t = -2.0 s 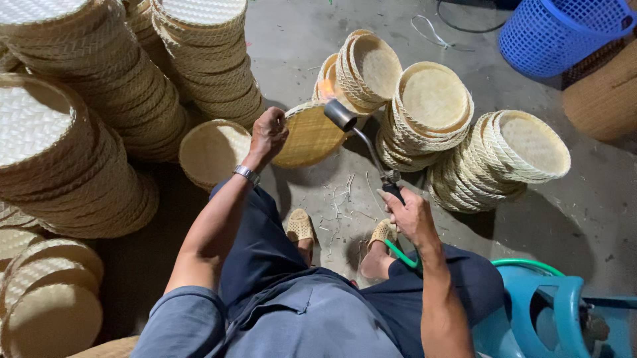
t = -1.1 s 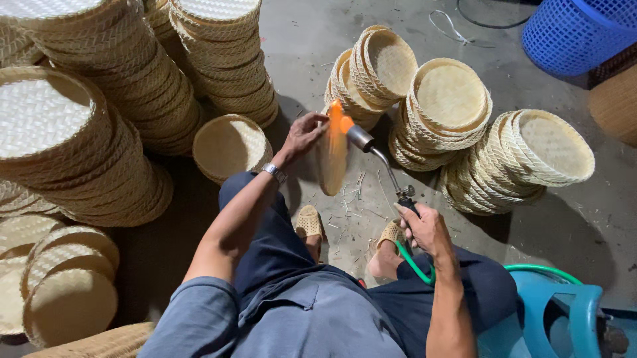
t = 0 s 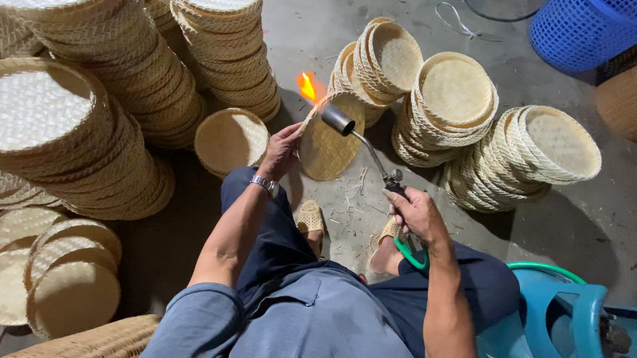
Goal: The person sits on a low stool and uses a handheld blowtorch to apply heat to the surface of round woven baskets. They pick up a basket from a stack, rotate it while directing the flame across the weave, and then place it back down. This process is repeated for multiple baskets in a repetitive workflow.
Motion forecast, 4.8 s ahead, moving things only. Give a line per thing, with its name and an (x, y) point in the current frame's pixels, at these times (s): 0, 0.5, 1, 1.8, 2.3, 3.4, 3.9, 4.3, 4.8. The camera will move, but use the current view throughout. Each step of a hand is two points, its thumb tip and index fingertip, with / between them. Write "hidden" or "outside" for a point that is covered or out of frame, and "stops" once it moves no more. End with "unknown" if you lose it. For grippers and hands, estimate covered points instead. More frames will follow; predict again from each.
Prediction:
gas blowtorch with green hose: (371, 151) (395, 165) (400, 144) (382, 162) (385, 164) (383, 148) (364, 153) (361, 170) (385, 168)
round woven bamboo basket: (330, 137) (319, 121) (317, 116) (303, 105) (299, 104) (317, 121) (322, 134) (311, 121) (302, 119)
left hand: (299, 128)/(305, 122) (276, 124)/(281, 114) (270, 124)/(276, 115) (260, 119)/(264, 106) (256, 116)/(261, 104) (280, 119)/(290, 112) (299, 128)/(306, 120) (281, 116)/(286, 107) (264, 115)/(272, 105)
right hand: (389, 194)/(393, 209) (405, 206)/(406, 222) (411, 187)/(412, 198) (397, 206)/(398, 217) (398, 207)/(401, 220) (395, 186)/(399, 198) (386, 191)/(397, 206) (390, 209)/(401, 223) (404, 200)/(411, 217)

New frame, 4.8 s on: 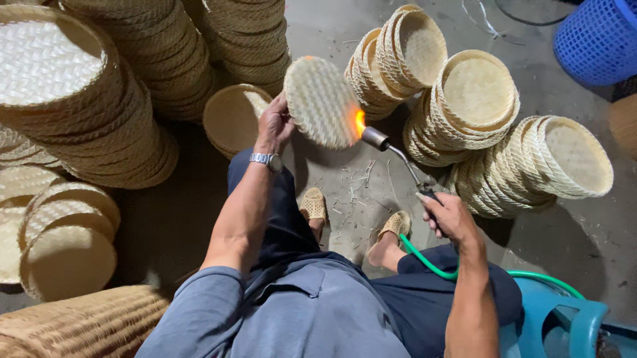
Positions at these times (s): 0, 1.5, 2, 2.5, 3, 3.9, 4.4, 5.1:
gas blowtorch with green hose: (405, 162) (423, 152) (413, 144) (430, 134) (556, 117) (595, 123) (597, 126) (574, 131)
round woven bamboo basket: (321, 102) (236, 109) (239, 113) (239, 112) (245, 115) stops
round woven bamboo basket: (478, 89) (478, 89) (478, 89) (478, 89) (478, 89) (478, 89) (469, 90) (356, 173)
left hand: (284, 95)/(292, 85) (261, 143)/(267, 141) (264, 148)/(269, 145) (262, 151)/(265, 143) (255, 170)/(248, 160) (444, 108)/(436, 102) (439, 101)/(424, 98) (327, 200)/(327, 195)
right hand: (421, 197)/(426, 214) (434, 198)/(434, 211) (427, 192)/(426, 203) (434, 182)/(432, 195) (519, 161)/(511, 173) (541, 159)/(532, 168) (545, 161)/(536, 167) (525, 168)/(515, 179)

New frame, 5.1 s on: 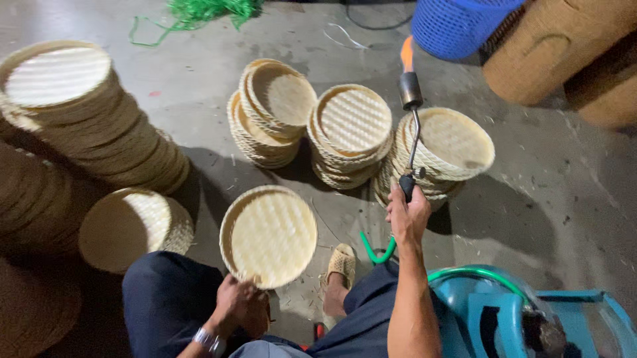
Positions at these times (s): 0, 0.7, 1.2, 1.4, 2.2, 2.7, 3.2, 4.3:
gas blowtorch with green hose: (416, 137) (399, 146) (321, 197) (279, 228) (283, 211) (287, 207) (287, 207) (270, 200)
round woven bamboo basket: (268, 237) (241, 223) (191, 153) (173, 143) (180, 164) (189, 180) (199, 190) (223, 204)
left hand: (252, 274)/(252, 268) (228, 266)/(222, 269) (204, 207)/(198, 211) (191, 197)/(185, 200) (190, 219)/(180, 214) (182, 225)/(179, 223) (179, 227)/(178, 223) (194, 229)/(191, 218)
right hand: (394, 184)/(393, 195) (388, 198)/(390, 206) (331, 252)/(336, 257) (304, 273)/(314, 266) (300, 256)/(313, 250) (306, 251)/(320, 249) (305, 249)/(320, 245) (288, 238)/(304, 241)

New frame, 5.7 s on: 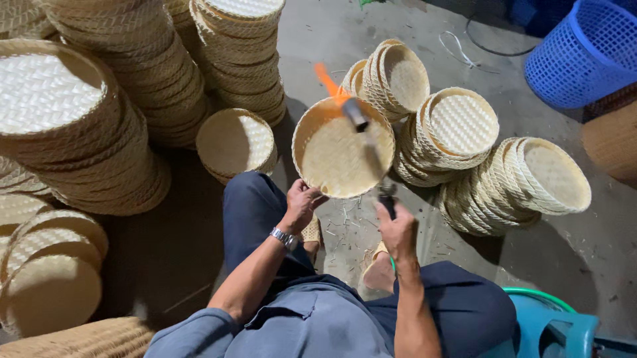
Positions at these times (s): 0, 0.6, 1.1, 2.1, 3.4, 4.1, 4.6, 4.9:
gas blowtorch with green hose: (372, 159) (453, 154) (423, 163) (391, 169) (373, 193) (393, 180) (402, 177) (408, 177)
round woven bamboo basket: (342, 147) (376, 182) (365, 217) (341, 159) (315, 100) (318, 111) (324, 115) (327, 119)
left hand: (318, 186)/(315, 183) (336, 205)/(324, 189) (359, 178)/(365, 164) (307, 160)/(306, 153) (282, 134)/(278, 130) (279, 134)/(277, 130) (284, 123)/(282, 118) (286, 118)/(286, 112)
right hand: (378, 204)/(382, 208) (413, 204)/(420, 208) (412, 217)/(419, 215) (391, 212)/(400, 218) (383, 234)/(386, 230) (402, 217)/(414, 221) (410, 213)/(421, 219) (414, 211)/(422, 226)

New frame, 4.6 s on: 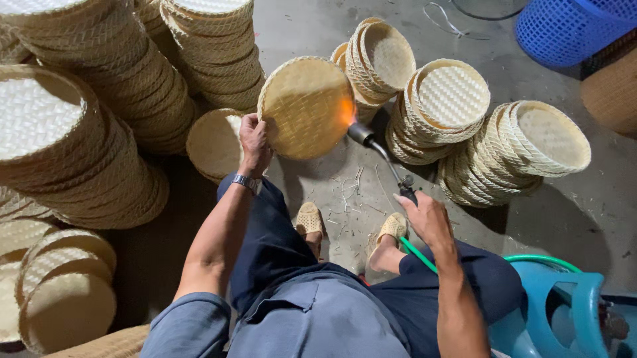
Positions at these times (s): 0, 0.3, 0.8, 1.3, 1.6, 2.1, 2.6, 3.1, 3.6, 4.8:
gas blowtorch with green hose: (388, 161) (395, 160) (395, 151) (395, 158) (415, 154) (386, 162) (388, 156) (381, 150) (367, 154) (406, 158)
round woven bamboo basket: (306, 107) (309, 111) (311, 117) (309, 122) (313, 117) (304, 128) (327, 139) (327, 140) (328, 133) (299, 101)
left hand: (266, 120)/(264, 116) (267, 114)/(267, 109) (272, 107)/(272, 102) (282, 105)/(278, 97) (285, 100)/(293, 88) (306, 111)/(315, 101) (307, 127)/(314, 121) (299, 125)/(306, 126) (296, 127)/(302, 123) (243, 115)/(256, 108)
right hand: (400, 196)/(412, 200) (403, 194)/(414, 208) (405, 194)/(408, 207) (405, 195)/(409, 210) (426, 199)/(428, 216) (403, 203)/(407, 220) (398, 189)/(402, 205) (393, 189)/(396, 205) (387, 195)/(390, 208) (427, 201)/(432, 221)

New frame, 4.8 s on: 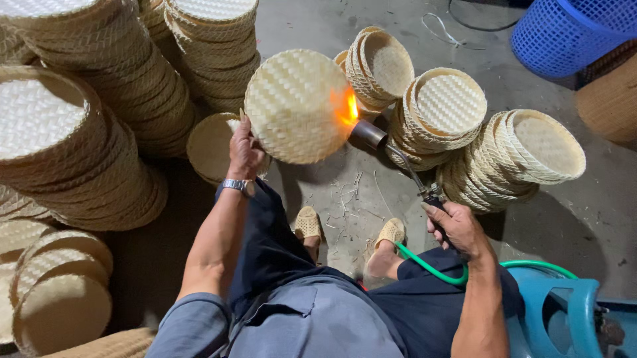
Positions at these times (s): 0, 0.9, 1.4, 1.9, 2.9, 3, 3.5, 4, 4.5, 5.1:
gas blowtorch with green hose: (406, 164) (387, 169) (377, 166) (373, 160) (372, 170) (382, 170) (357, 159) (404, 150) (402, 142) (465, 111)
round woven bamboo basket: (300, 106) (304, 110) (321, 128) (326, 142) (315, 125) (309, 119) (307, 120) (237, 123) (217, 141) (214, 142)
left hand: (244, 119)/(257, 113) (255, 116)/(266, 112) (283, 125)/(293, 123) (303, 137)/(312, 130) (282, 123)/(289, 111) (276, 118)/(285, 109) (286, 117)/(294, 111) (256, 151)/(261, 153) (240, 172)/(246, 170) (245, 165)/(240, 148)
right hand: (427, 207)/(431, 227) (403, 207)/(409, 222) (398, 200)/(406, 216) (397, 197)/(404, 210) (394, 205)/(405, 218) (399, 204)/(410, 217) (383, 197)/(389, 203) (414, 193)/(418, 208) (415, 188)/(417, 200) (452, 157)/(449, 169)

